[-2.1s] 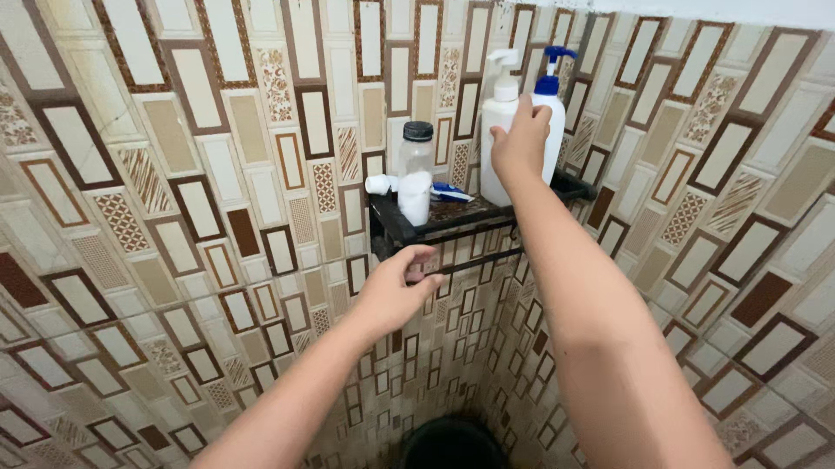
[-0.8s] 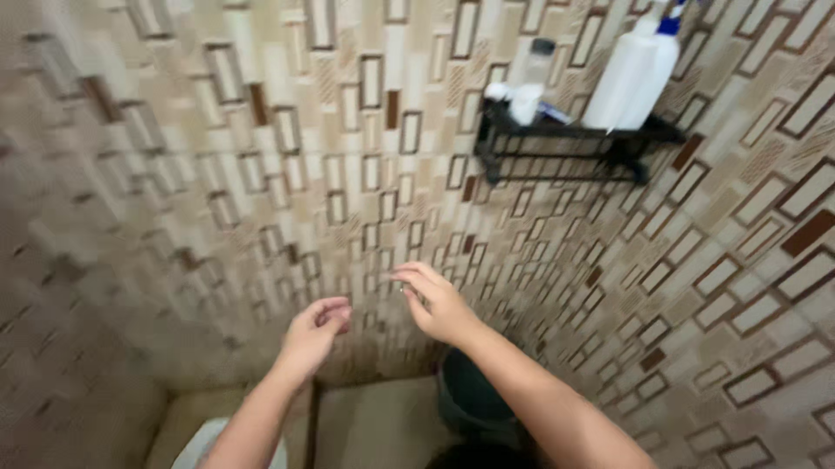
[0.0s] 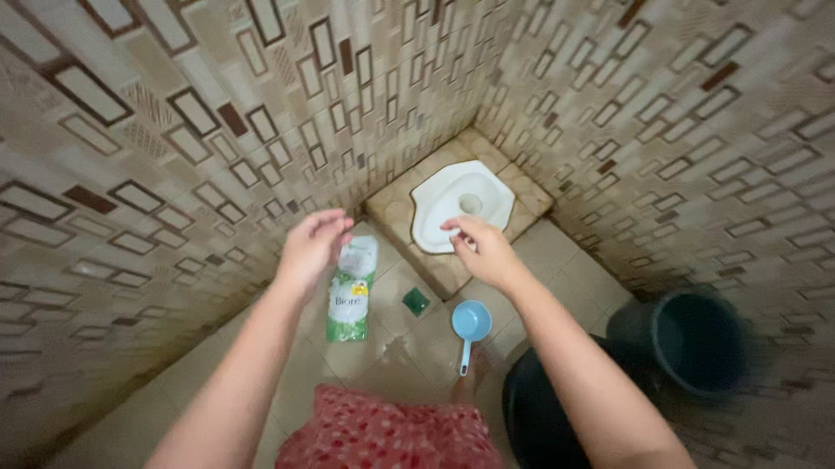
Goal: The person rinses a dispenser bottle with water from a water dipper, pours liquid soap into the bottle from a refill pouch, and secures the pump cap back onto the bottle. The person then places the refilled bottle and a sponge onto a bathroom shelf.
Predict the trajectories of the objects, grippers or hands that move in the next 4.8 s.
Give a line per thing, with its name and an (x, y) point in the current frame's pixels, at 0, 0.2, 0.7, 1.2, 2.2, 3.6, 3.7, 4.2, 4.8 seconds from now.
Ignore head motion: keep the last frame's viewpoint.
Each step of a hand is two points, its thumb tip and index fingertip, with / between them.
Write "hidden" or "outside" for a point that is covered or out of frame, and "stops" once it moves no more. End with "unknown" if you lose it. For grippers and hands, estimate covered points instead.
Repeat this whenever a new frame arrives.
green and white Biore refill pouches: (350, 294) (350, 294) (350, 294) (350, 294) (352, 283) (376, 297) (379, 297) (396, 278) (358, 326)
green scouring sponge: (416, 301) (416, 301) (416, 301) (416, 301) (416, 301) (407, 272) (410, 271) (417, 275) (383, 305)
left hand: (338, 221)/(342, 212) (329, 283)/(335, 276) (390, 371)/(394, 371) (428, 362)/(429, 363) (335, 295)/(317, 292) (363, 315)/(359, 314) (364, 316)/(360, 315) (389, 315)/(387, 309) (345, 328)/(346, 322)
right hand: (453, 238)/(444, 227) (448, 287)/(442, 277) (486, 375)/(481, 374) (464, 328)/(467, 324) (375, 268)/(373, 265) (425, 290)/(433, 285) (427, 286)/(432, 282) (434, 294)/(436, 283) (406, 317)/(401, 312)

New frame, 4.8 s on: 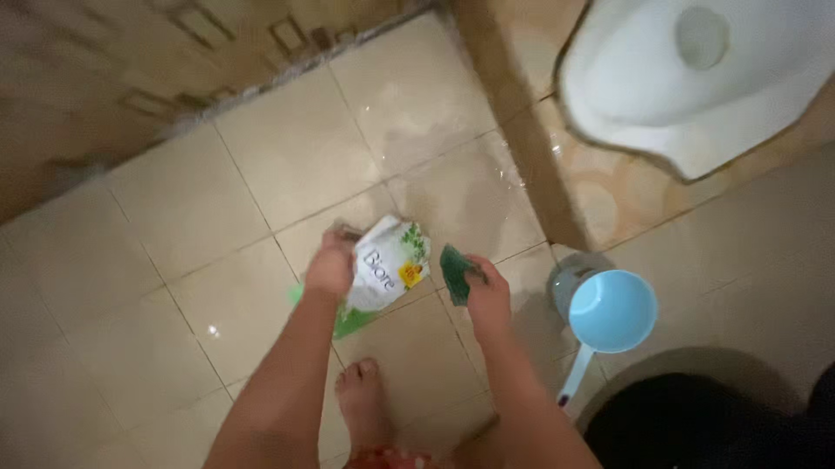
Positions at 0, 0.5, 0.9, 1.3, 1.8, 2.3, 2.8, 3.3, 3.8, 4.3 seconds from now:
green and white Biore refill pouches: (374, 276) (374, 283) (350, 309) (535, 350) hidden hidden hidden hidden hidden hidden
green scouring sponge: (458, 274) (433, 257) (466, 291) hidden hidden hidden hidden hidden hidden hidden
left hand: (349, 256)/(354, 244) (356, 260)/(355, 252) (322, 331)/(322, 326) (414, 334)/(397, 332) unknown
right hand: (469, 272)/(462, 258) (464, 260)/(460, 246) (490, 284)/(489, 255) outside unknown

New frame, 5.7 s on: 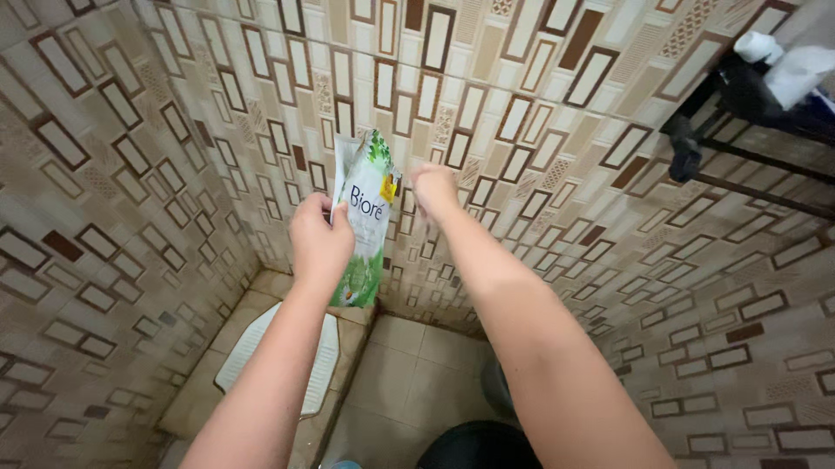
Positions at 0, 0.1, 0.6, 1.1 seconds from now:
green and white Biore refill pouches: (364, 219) (361, 221) (378, 227) (512, 216)
green scouring sponge: hidden hidden (419, 209) outside
left hand: (343, 204)/(333, 213) (339, 206)/(329, 213) (362, 208)/(353, 211) (491, 192)/(480, 198)
right hand: (420, 182)/(412, 181) (413, 182)/(404, 185) (427, 210)/(429, 202) outside

